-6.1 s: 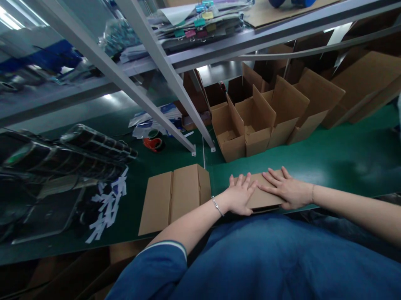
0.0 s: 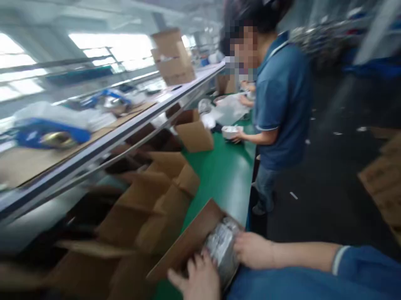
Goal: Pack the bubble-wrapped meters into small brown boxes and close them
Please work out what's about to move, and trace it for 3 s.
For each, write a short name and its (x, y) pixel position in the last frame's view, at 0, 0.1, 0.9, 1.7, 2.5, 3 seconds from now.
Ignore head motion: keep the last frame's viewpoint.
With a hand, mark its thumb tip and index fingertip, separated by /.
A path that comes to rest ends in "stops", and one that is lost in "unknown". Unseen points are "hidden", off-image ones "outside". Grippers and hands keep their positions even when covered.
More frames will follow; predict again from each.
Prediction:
small brown cardboard box: (200, 248) (201, 256) (199, 277) (219, 274) (215, 279) (211, 278)
bubble-wrapped meter: (221, 246) (221, 252) (213, 272) hidden hidden hidden
left hand: (206, 271)/(202, 255) (210, 277)/(204, 260) outside/(198, 292) outside/(207, 274) outside/(219, 267) outside/(219, 271)
right hand: (239, 258)/(239, 259) (242, 256)/(239, 258) (236, 246)/(229, 240) (246, 245)/(226, 250) (244, 272)/(225, 274) (243, 269)/(226, 275)

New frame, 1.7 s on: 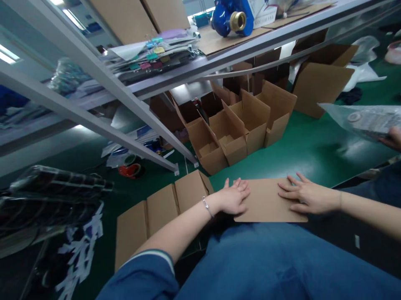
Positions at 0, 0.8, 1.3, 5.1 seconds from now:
small brown cardboard box: (269, 201) (256, 199) (252, 194) (223, 170)
left hand: (246, 212)/(254, 190) (266, 223)/(265, 196) (264, 222)/(263, 198) (249, 183)/(245, 183)
right hand: (296, 210)/(277, 194) (278, 218)/(265, 203) (277, 216)/(265, 205) (279, 163)/(285, 149)

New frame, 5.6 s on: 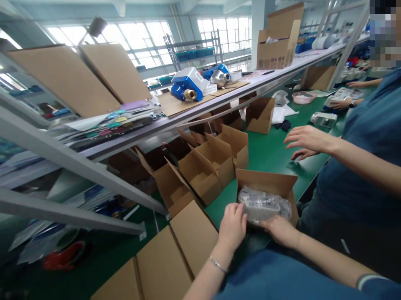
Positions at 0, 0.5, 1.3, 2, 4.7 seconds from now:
small brown cardboard box: (267, 200) (262, 211) (255, 208) (271, 222) (277, 234)
bubble-wrapped meter: (264, 205) (264, 219) (254, 216) hidden hidden
left hand: (244, 215)/(243, 204) (259, 209)/(247, 205) unknown
right hand: (267, 229)/(262, 229) (269, 203)/(271, 199) (278, 200)/(275, 185) (307, 223)/(286, 223) (292, 233)/(289, 216)

